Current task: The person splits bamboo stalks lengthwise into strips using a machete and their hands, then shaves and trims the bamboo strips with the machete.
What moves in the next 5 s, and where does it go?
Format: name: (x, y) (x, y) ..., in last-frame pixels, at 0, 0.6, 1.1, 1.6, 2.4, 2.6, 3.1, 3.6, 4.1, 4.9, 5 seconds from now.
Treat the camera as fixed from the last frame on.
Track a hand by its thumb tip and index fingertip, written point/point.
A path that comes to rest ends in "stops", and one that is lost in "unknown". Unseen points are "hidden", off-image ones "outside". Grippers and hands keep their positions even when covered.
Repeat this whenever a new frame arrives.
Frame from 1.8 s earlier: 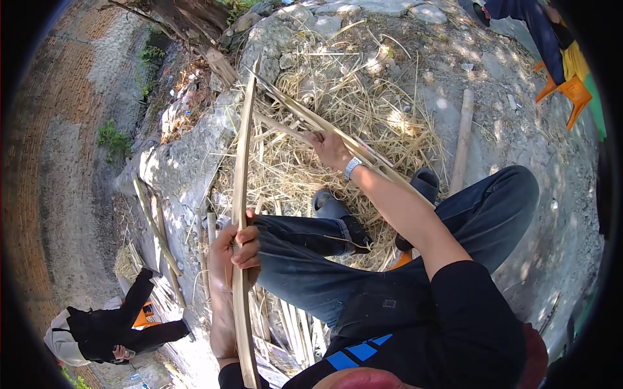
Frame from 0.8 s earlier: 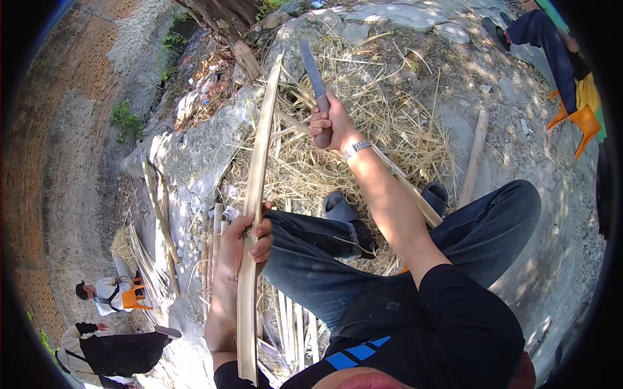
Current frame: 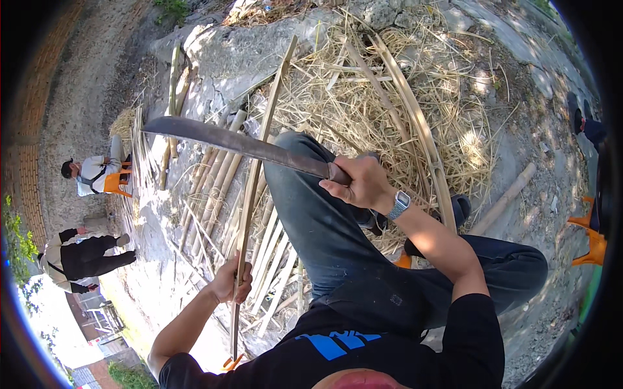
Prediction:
machete with brown handle: (263, 151) (405, 53) (351, 128) (317, 106) (314, 125) (308, 128) (327, 91) (349, 94) (479, 28) (286, 162) (283, 175)
long split bamboo strip: (251, 190) (265, 161) (266, 153) (247, 156) (250, 164) (257, 158) (266, 164) (272, 151) (302, 149) (274, 203) (284, 206)
left hand: (234, 246)/(243, 275) (245, 267)/(255, 291) (240, 265)/(239, 289) (249, 278)/(249, 301) (253, 281)/(265, 305) (258, 279)/(271, 303) (263, 286)/(277, 310) (277, 276)/(274, 284) (292, 273)/(277, 263) (291, 242)/(268, 218) (308, 248)/(292, 226)
right hand: (322, 183)/(343, 173) (418, 100)/(421, 108) (400, 152)/(414, 143) (363, 138)/(379, 134) (370, 153)/(388, 143) (370, 143)/(388, 132) (378, 112)/(397, 111) (404, 105)/(427, 99) (494, 104)/(488, 124) (316, 226)/(340, 223) (305, 239)/(328, 234)

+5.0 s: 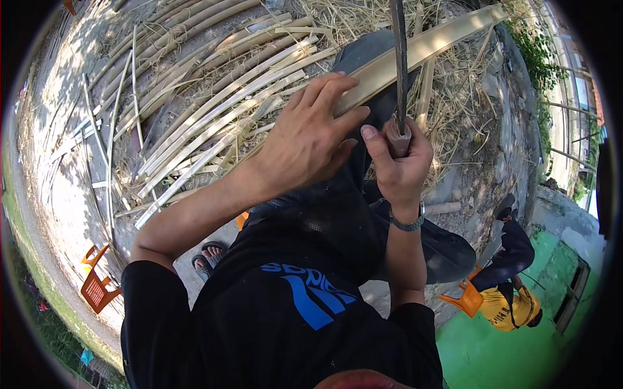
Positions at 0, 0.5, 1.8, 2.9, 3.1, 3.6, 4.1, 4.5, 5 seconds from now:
machete with brown handle: (401, 58) (406, 68) (431, 66) (412, 13) (470, 36) (471, 49) (381, 52) (518, 79) (367, 119)
long split bamboo strip: (368, 81) (374, 84) (382, 68) (350, 44) (351, 44) (347, 47) (348, 39) (338, 44) (349, 64)
left hand: (344, 139)/(365, 105) (355, 150)/(378, 114) (324, 131)/(314, 78) (245, 147)/(253, 124) (235, 153)/(250, 130) (224, 173)/(239, 150) (234, 174)/(245, 147) (214, 181)/(226, 160) (216, 180)/(232, 161)
right hand: (366, 127)/(383, 138) (339, 150)/(367, 146) (410, 131)/(396, 143) (445, 71)/(453, 83) (471, 79)/(477, 93) (479, 88)/(471, 113) (413, 130)/(432, 126) (499, 78)/(488, 91) (403, 153)/(429, 137)

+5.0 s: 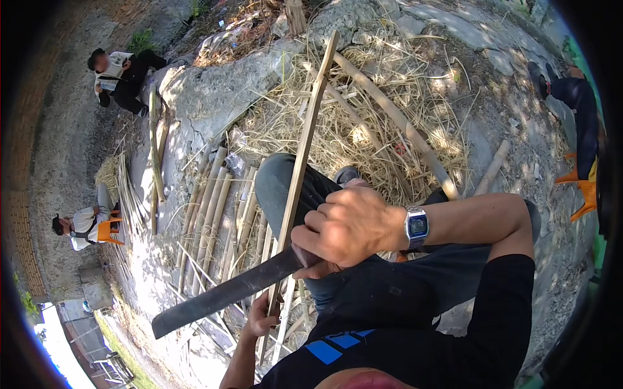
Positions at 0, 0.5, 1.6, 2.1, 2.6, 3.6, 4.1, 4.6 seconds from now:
machete with brown handle: (243, 285) (337, 86) (376, 58) (291, 151) (328, 64) (395, 53) (408, 61) (400, 69)
long split bamboo strip: (297, 180) (328, 185) (304, 180) (305, 185) (308, 181) (351, 187) (351, 182) (344, 179)
left hand: (276, 318)/(281, 301) (287, 302)/(278, 288) (271, 322)/(277, 303) (261, 309)/(259, 302) (268, 295)/(262, 299) (270, 284)/(257, 277) (270, 279)/(252, 275) (265, 279)/(247, 278)
right hand: (302, 264)/(322, 227) (383, 116)/(406, 123) (400, 93)/(406, 124) (352, 173)/(374, 166) (376, 105)/(396, 114) (419, 69)/(421, 87) (418, 86)/(428, 114) (419, 89)/(426, 115)

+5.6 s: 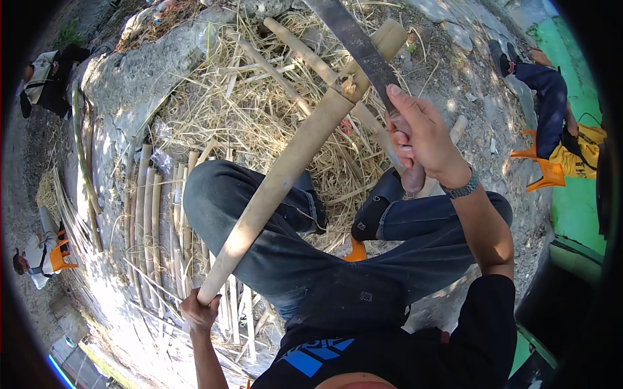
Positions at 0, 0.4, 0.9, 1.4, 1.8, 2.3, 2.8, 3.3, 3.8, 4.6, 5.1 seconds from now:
machete with brown handle: (368, 56) (390, 43) (369, 54) (334, 73) (397, 63) (345, 78) (337, 89) (341, 84) (359, 81) (380, 76) (386, 65)
long split bamboo strip: (290, 165) (300, 162) (290, 163) (296, 173) (286, 176) (282, 178) (271, 169) (270, 162) (279, 162) (290, 167) (287, 147)
left hand: (222, 294)/(203, 293) (224, 294)/(204, 291) (224, 295)/(205, 292) (220, 297)/(204, 293) (220, 297)/(203, 291) (218, 296)/(201, 299) (217, 296)/(203, 301) (221, 291)/(207, 297) (220, 283)/(204, 289) (220, 283)/(204, 284) (221, 270)/(205, 276)
right hand: (390, 89)/(392, 132) (410, 72)/(409, 111) (394, 92)/(397, 133) (384, 108)/(384, 144) (412, 86)/(408, 122) (392, 115)/(405, 144) (384, 124)/(382, 160) (388, 124)/(388, 166) (392, 118)/(405, 163) (430, 114)/(417, 158) (417, 105)/(417, 160)

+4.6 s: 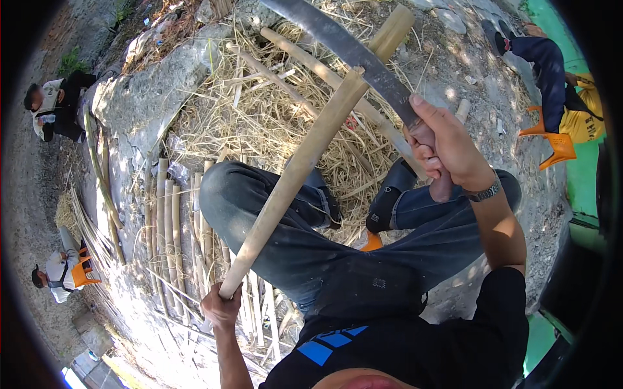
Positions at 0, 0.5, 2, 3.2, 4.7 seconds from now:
machete with brown handle: (368, 64) (370, 53) (366, 46) (402, 44) (327, 134)
long split bamboo strip: (302, 163) (296, 145) (300, 144) (287, 147) (291, 167)
left hand: (239, 279)/(224, 280) (240, 265)/(225, 273) (241, 275)/(224, 268) (227, 273)/(221, 272) (211, 279)/(210, 276)
right hand: (419, 93)/(414, 138) (406, 86)/(411, 137) (407, 115)/(415, 89) (404, 84)/(415, 93) (384, 150)/(403, 161)

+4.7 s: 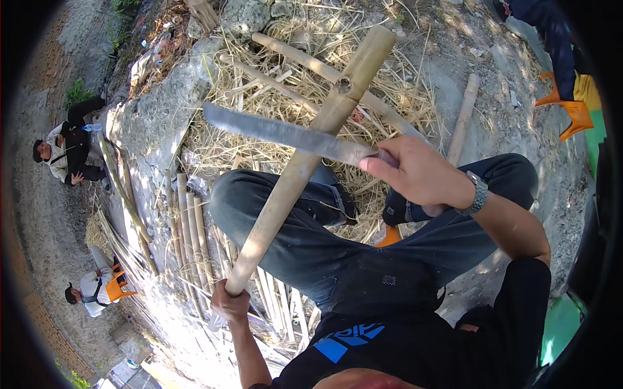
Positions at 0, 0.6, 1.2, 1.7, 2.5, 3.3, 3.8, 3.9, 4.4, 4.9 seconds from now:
machete with brown handle: (311, 142) (349, 48) (349, 51) (277, 149) (259, 159) (322, 49) outside outside (502, 52) (486, 41)
long split bamboo strip: (299, 170) (305, 157) (299, 148) (289, 167) (270, 170) (235, 167) (71, 126) (124, 60) (302, 4) outside
left hand: (234, 285)/(231, 282) (243, 285)/(240, 283) (247, 283)/(244, 276) (244, 289)/(242, 280) (249, 297)/(248, 288) (233, 291)/(238, 281) (47, 112)/(54, 105) (89, 29)/(93, 27) (324, 43)/(318, 35) outside
right hand: (371, 150)/(397, 157) (400, 90)/(415, 103) (384, 96)/(396, 102) (353, 153)/(371, 154) (337, 172)/(355, 167) (369, 140)/(382, 132) (452, 74)/(456, 76) (467, 88)/(470, 90) (480, 125)/(481, 127) (478, 126)/(480, 128)

